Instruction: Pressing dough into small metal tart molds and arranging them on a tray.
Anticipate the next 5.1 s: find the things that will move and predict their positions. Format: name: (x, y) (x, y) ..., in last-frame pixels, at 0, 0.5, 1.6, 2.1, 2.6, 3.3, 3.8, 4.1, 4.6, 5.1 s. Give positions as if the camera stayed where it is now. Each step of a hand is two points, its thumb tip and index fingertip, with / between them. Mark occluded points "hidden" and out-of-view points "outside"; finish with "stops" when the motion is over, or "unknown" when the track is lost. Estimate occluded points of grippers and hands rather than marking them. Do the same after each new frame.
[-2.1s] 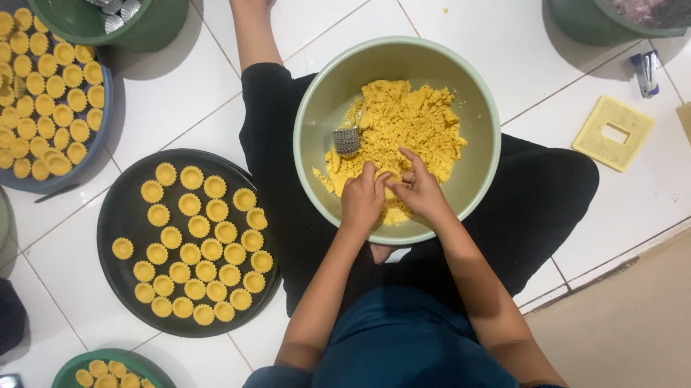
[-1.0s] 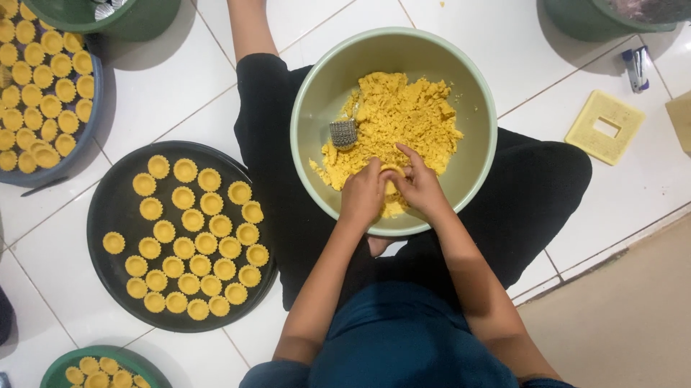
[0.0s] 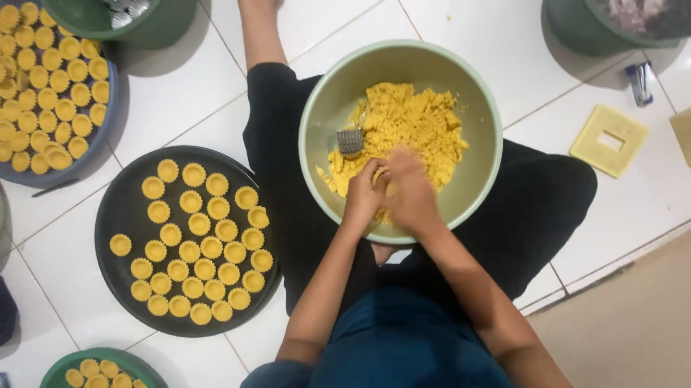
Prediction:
fluted tart mold lined with dough: (380, 176) hidden hidden (380, 168) (381, 174) (381, 172) (384, 189) (380, 183) (376, 181) (393, 183)
left hand: (391, 176)/(388, 166) (389, 185)/(386, 166) (392, 181)/(387, 152) (389, 168)/(387, 157) (388, 169)/(386, 161) (372, 151)/(385, 153) (377, 164)/(389, 162) (350, 150)/(379, 163) (345, 145)/(374, 163) (377, 158)/(391, 163)
right hand: (384, 193)/(390, 156) (370, 199)/(374, 177) (382, 179)/(383, 178) (415, 149)/(403, 134) (385, 173)/(379, 159) (428, 152)/(415, 126) (385, 164)/(370, 144) (398, 153)/(392, 139) (386, 171)/(386, 161) (376, 164)/(372, 155)

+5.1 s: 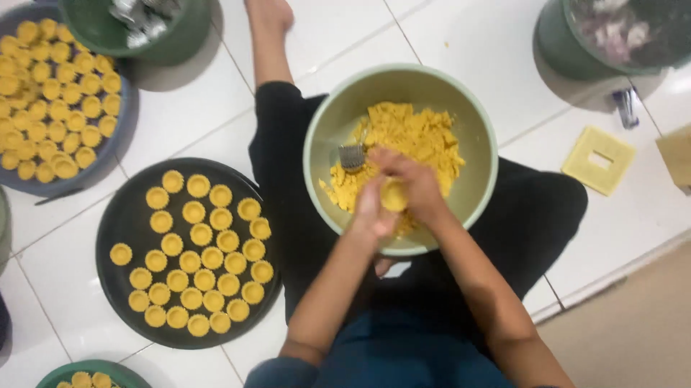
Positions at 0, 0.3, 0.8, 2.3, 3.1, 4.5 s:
left hand: (379, 171)/(393, 177) (386, 173)/(406, 171) (390, 173)/(407, 167) (391, 185)/(395, 168) (391, 184)/(396, 171) (395, 189)/(390, 182)
right hand: (379, 176)/(375, 167) (394, 194)/(383, 173) (432, 189)/(393, 165) (403, 181)/(402, 173) (403, 186)/(401, 176) (403, 189)/(404, 177)

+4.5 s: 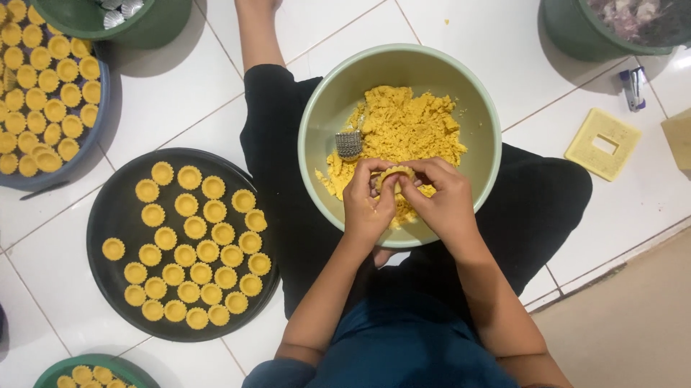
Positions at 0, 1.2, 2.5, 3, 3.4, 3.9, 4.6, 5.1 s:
fluted tart mold lined with dough: (395, 180) hidden (228, 215) stops
fluted metal tart mold: hidden hidden hidden hidden hidden hidden (335, 119) (381, 172)
small lump of yellow dough: hidden hidden hidden hidden hidden (418, 193) (430, 186) (413, 170)
left hand: (394, 176)/(388, 169) (228, 193)/(217, 198) (352, 139)/(347, 132) (354, 132)/(346, 126) (354, 138)/(349, 126) (353, 130)/(345, 118) (356, 110)/(342, 111) (358, 147)/(375, 154)
right hand: (402, 176)/(403, 163) (374, 219)/(393, 209) (400, 221)/(402, 214) (404, 222)/(403, 217) (390, 219)/(403, 228) (406, 192)/(410, 181) (411, 193)/(417, 184) (387, 133)/(390, 168)

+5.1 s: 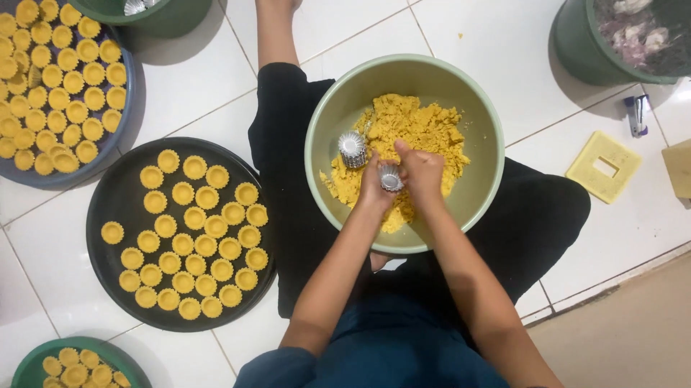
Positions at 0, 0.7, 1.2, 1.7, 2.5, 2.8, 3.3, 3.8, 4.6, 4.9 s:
fluted metal tart mold: (391, 179) (392, 171) (403, 166) (402, 170) (403, 178) (402, 174) stops
small lump of yellow dough: (425, 180) (404, 156) (403, 162) (403, 168) (403, 176) (402, 172) stops
left hand: (370, 152)/(386, 161) (391, 134)/(406, 143) (409, 161)/(399, 158) (403, 166)/(390, 164) (404, 171)/(396, 171) (402, 172)/(395, 171) (399, 171)/(391, 173) (401, 170)/(391, 172) (402, 174)/(390, 169) (398, 170)/(388, 168)
right hand: (402, 141)/(403, 176) (405, 163)/(408, 156) (401, 175)/(411, 162) (406, 178)/(410, 163) (406, 176)/(414, 150) (404, 177)/(415, 149) (403, 178)/(412, 147) (407, 179)/(414, 147) (405, 178)/(415, 148) (401, 178)/(414, 149)

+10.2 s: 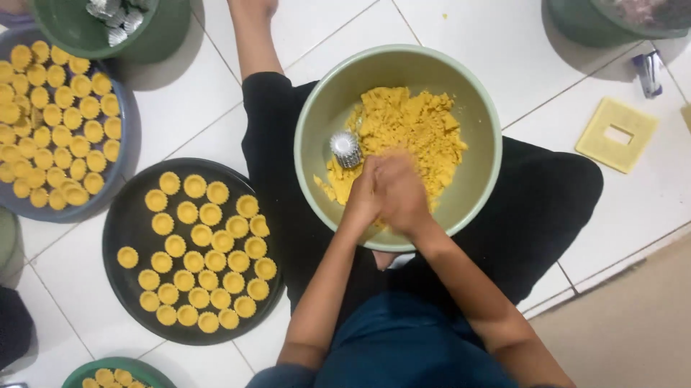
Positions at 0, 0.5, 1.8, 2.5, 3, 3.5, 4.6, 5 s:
fluted metal tart mold: hidden hidden hidden hidden (378, 172) (384, 182) (392, 177) (402, 181)
small lump of yellow dough: hidden hidden hidden hidden (378, 172) (384, 182) (392, 177) (402, 181)
left hand: (388, 179)/(387, 164) (391, 173)/(389, 167) (378, 173)/(381, 170) (369, 156)/(381, 157) (389, 172)/(384, 160) (368, 157)/(377, 164) (379, 153)/(391, 154) (386, 162)/(399, 160)
right hand: (374, 185)/(371, 171) (363, 216)/(382, 163) (374, 226)/(349, 194) (365, 187)/(367, 171) (397, 163)/(405, 137) (395, 157)/(380, 143) (444, 163)/(408, 138) (450, 144)/(403, 140)

